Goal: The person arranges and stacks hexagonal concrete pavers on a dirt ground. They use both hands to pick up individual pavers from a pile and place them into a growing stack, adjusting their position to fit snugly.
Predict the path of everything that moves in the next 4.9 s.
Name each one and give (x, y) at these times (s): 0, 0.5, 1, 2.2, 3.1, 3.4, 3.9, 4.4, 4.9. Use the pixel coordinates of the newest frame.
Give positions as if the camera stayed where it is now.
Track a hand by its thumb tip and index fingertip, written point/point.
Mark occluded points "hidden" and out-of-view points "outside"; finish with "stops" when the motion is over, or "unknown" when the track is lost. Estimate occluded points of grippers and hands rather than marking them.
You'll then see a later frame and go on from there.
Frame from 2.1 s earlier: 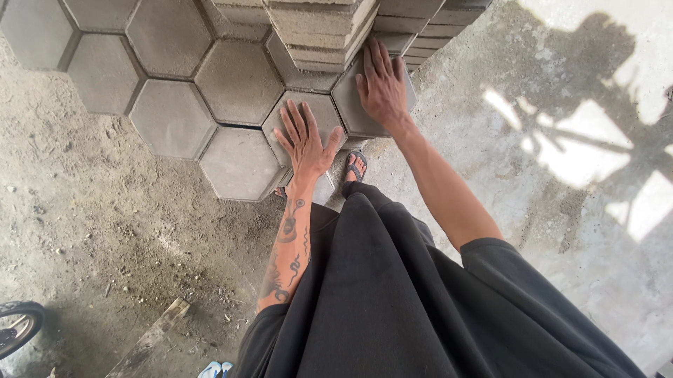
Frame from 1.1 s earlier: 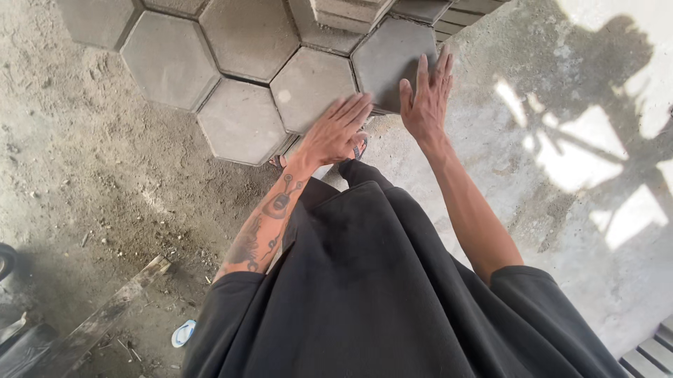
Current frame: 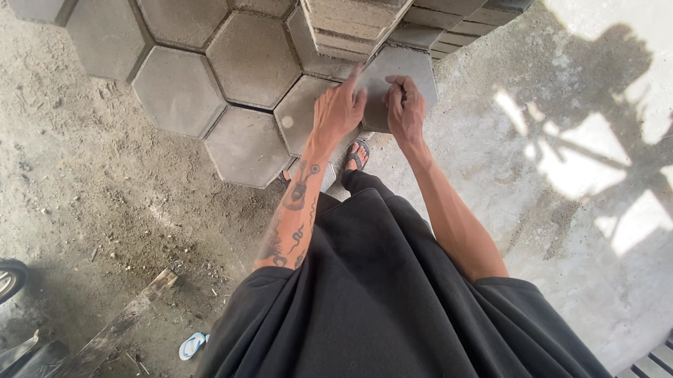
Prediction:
left hand: (362, 87)/(356, 61) (320, 112)/(320, 95) (294, 106)/(295, 91) (350, 95)/(356, 82) (234, 212)/(235, 198) (209, 247)/(211, 233) (194, 281)/(199, 266) (190, 249)/(197, 235) (172, 163)/(184, 151)
right hand: (397, 86)/(387, 82) (386, 76)/(373, 71) (342, 127)/(347, 88) (427, 82)/(460, 68) (278, 143)/(284, 108) (248, 163)/(254, 134) (236, 254)/(224, 228) (224, 216)/(221, 187) (247, 176)/(255, 145)

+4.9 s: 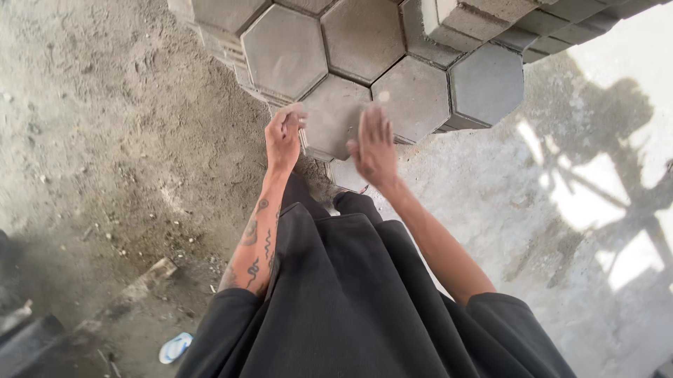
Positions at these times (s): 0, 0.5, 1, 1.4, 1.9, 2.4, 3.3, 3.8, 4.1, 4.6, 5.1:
left hand: (294, 110)/(302, 102) (231, 8)/(244, 6) outside outside outside outside outside outside outside outside outside
right hand: (349, 139)/(361, 111) (317, 6)/outside outside outside outside outside outside outside outside outside outside

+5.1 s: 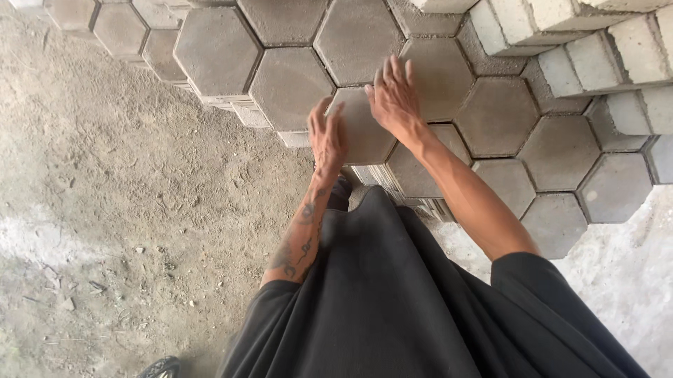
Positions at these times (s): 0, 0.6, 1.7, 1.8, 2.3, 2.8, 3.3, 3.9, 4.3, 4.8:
left hand: (339, 121)/(339, 103) (305, 111)/(280, 87) (320, 83)/(309, 62) (319, 82)/(309, 62) (318, 80)/(309, 62) (316, 81)/(308, 62) (315, 82)/(306, 63) (186, 38)/(163, 5) (159, 50)/(162, 35) (102, 92)/(124, 87)
right hand: (367, 86)/(380, 66) (331, 102)/(341, 58) (357, 6)/(363, 7) (365, 7)/(374, 14) outside outside (335, 13)/outside (204, 14)/outside (209, 36)/(217, 6) (158, 108)/(149, 79)

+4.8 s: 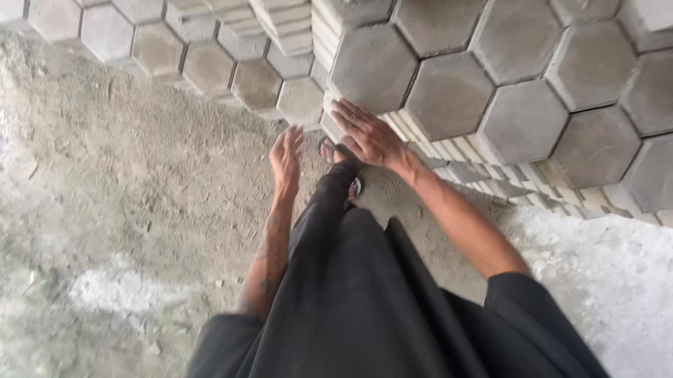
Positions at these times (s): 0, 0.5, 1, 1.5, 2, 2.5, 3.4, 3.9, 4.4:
hexagonal concrete pavers with a gritty gray face: hidden hidden outside outside outside outside outside outside (175, 230)
left hand: (289, 133)/(294, 125) (323, 113)/(330, 106) outside outside unknown
right hand: (338, 140)/(329, 113) (383, 117)/(385, 93) outside outside unknown

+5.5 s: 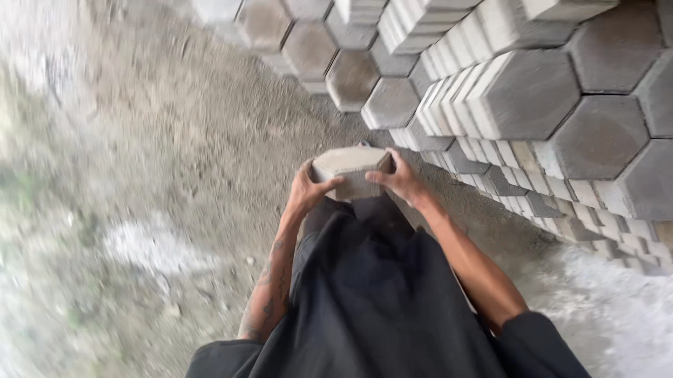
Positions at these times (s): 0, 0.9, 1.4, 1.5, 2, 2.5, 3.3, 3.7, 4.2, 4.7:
hexagonal concrete pavers with a gritty gray face: (351, 170) (399, 76) (392, 83) (396, 80) (405, 74) (408, 64) (435, 66) stops
left hand: (344, 180)/(313, 159) (371, 94)/(384, 55) (364, 96)/(372, 65) (366, 93)/(376, 62) (377, 85)/(385, 56) (382, 75)/(390, 45) (439, 65)/(444, 50) outside outside outside
right hand: (355, 176)/(382, 149) (380, 105)/(420, 100) (370, 108)/(395, 115) (375, 104)/(397, 113) (381, 102)/(405, 109) (387, 95)/(410, 98) (469, 77)/(471, 70) outside outside outside

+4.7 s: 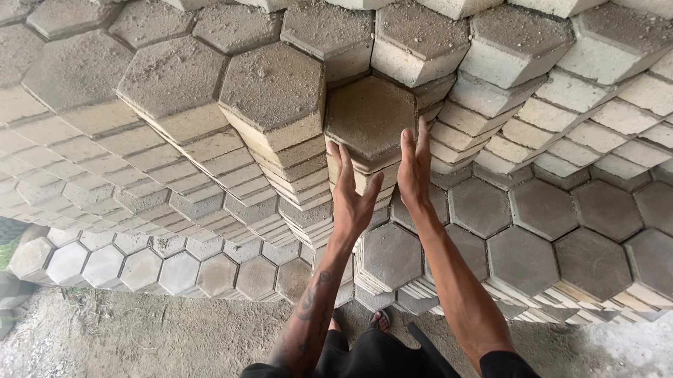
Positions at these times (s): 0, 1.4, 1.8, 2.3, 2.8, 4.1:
brownish hexagonal concrete pavers: (370, 120) (379, 149) (377, 149) (372, 178) (310, 252) (330, 272)
left hand: (381, 173)/(338, 142) (388, 206)/(324, 156) (390, 205)/(325, 155) (373, 241)/(318, 178) (282, 306)/(259, 235) (311, 285)/(307, 258)
right hand: (407, 129)/(423, 117) (402, 199)/(426, 112) (405, 197)/(426, 106) (388, 238)/(428, 151) (299, 305)/(344, 248) (318, 291)/(350, 282)

